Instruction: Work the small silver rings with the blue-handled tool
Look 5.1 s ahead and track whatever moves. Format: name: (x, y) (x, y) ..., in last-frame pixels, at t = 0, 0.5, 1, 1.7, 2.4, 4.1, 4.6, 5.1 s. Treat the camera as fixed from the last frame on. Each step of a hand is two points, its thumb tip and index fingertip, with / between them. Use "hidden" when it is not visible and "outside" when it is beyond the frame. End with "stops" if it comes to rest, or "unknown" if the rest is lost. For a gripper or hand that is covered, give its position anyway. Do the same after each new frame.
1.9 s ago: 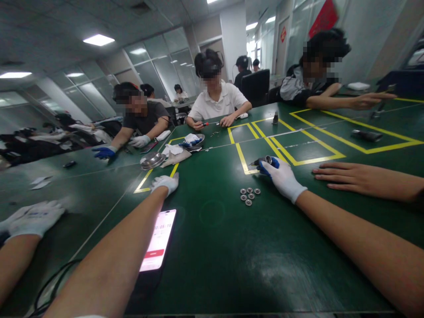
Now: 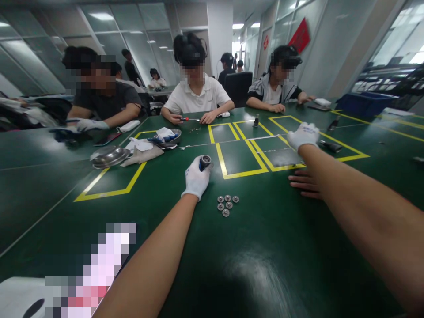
black cylindrical shaver body with silver rim: (205, 163) (208, 156) (208, 158) (208, 165) (209, 167) (40, 205) (40, 205) hidden
black cylindrical shaver body with silver rim: (329, 146) (321, 144) (268, 143) (237, 167) stops
left hand: (211, 164)/(206, 158) (214, 161)/(210, 157) (214, 162)/(211, 158) (216, 168)/(212, 161) (212, 170)/(210, 161) (185, 150)/(183, 140) unknown
right hand: (319, 148)/(295, 160) (314, 177)/(298, 175) (251, 137)/(255, 136) (233, 171)/(234, 166) (234, 172)/(233, 165) (233, 169)/(233, 166) (233, 167)/(233, 164) (234, 172)/(234, 164)

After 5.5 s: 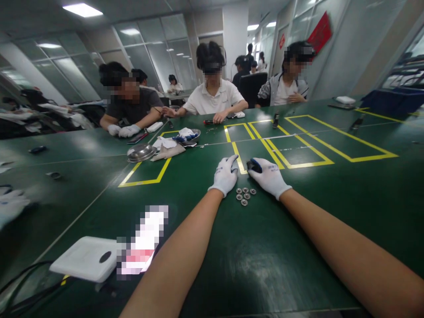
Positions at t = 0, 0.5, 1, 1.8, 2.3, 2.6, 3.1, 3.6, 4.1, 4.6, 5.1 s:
black cylindrical shaver body with silver rim: (252, 165) (246, 165) (236, 163) stops
small silver ring: (252, 191) (252, 191) (251, 191) (249, 173) (240, 164) (240, 163) (241, 161) (242, 163) (241, 164) hidden hidden
left hand: (236, 170)/(237, 155) (247, 171)/(250, 157) (243, 167)/(238, 159) (241, 166)/(238, 157) (240, 168)/(240, 160) (238, 169)/(241, 160) (241, 168)/(242, 158) (240, 169)/(242, 158) (240, 169)/(241, 160) (238, 169)/(240, 159) (236, 168)/(239, 162)
right hand: (249, 169)/(249, 161) (247, 162)/(247, 163) (247, 183)/(248, 183) (251, 173)/(251, 170) (246, 167)/(243, 162) (244, 169)/(242, 166) (247, 167)/(244, 163) (246, 168)/(244, 163) (247, 167)/(243, 163) (246, 169)/(242, 163) (243, 173)/(238, 169)

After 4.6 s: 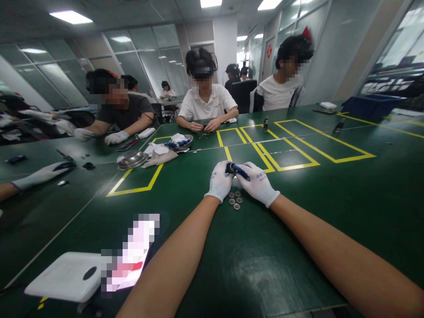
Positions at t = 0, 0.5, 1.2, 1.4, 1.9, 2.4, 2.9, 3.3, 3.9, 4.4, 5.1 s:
right hand: (237, 174)/(233, 168) (234, 178)/(230, 174) (235, 179)/(231, 172) (236, 178)/(232, 172) (237, 180)/(233, 173) (238, 180)/(233, 175) (238, 179)/(234, 173) (237, 180)/(234, 177) (237, 180)/(234, 177) (237, 181)/(233, 175) (235, 183)/(231, 178)

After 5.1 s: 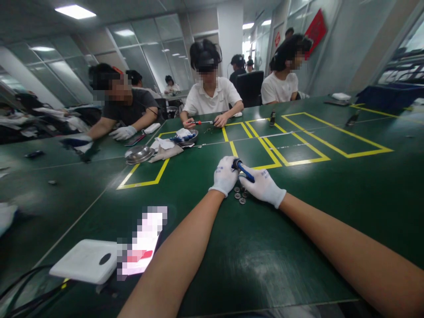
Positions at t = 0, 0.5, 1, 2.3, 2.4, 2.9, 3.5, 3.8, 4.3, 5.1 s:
right hand: (241, 177)/(237, 172) (244, 174)/(238, 169) (246, 170)/(241, 163) (245, 173)/(239, 163) (246, 171)/(240, 162) (244, 174)/(237, 166) (246, 171)/(241, 163) (250, 165)/(246, 162) (242, 173)/(237, 164) (243, 172)/(239, 172)

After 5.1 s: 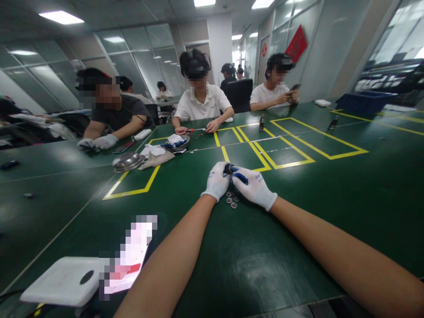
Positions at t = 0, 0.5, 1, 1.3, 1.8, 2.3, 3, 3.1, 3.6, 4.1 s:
right hand: (233, 177)/(230, 177) (233, 177)/(229, 176) (233, 179)/(231, 181) (233, 177)/(230, 175) (232, 180)/(234, 187) (231, 182)/(235, 189) (230, 182)/(235, 189) (230, 183)/(235, 189) (230, 183)/(234, 189) (238, 173)/(236, 175)

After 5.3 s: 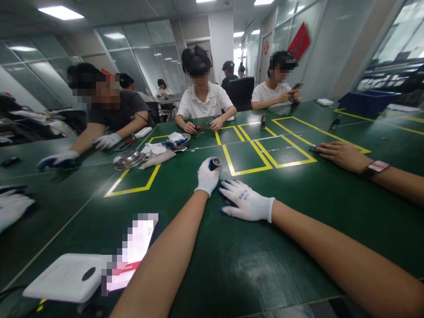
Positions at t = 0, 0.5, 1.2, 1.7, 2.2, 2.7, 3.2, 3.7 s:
black cylindrical shaver body with silver rim: (215, 163) (216, 163) (238, 172) (232, 169) stops
left hand: (220, 166)/(218, 159) (221, 167)/(219, 160) (243, 177)/(244, 169) (236, 173)/(234, 165) stops
right hand: (222, 207)/(219, 189) (258, 162)/(261, 155) (257, 164)/(258, 159) (254, 167)/(255, 166) (254, 167)/(255, 164) (259, 159)/(265, 152) (290, 153)/(303, 148) (299, 154)/(311, 151)

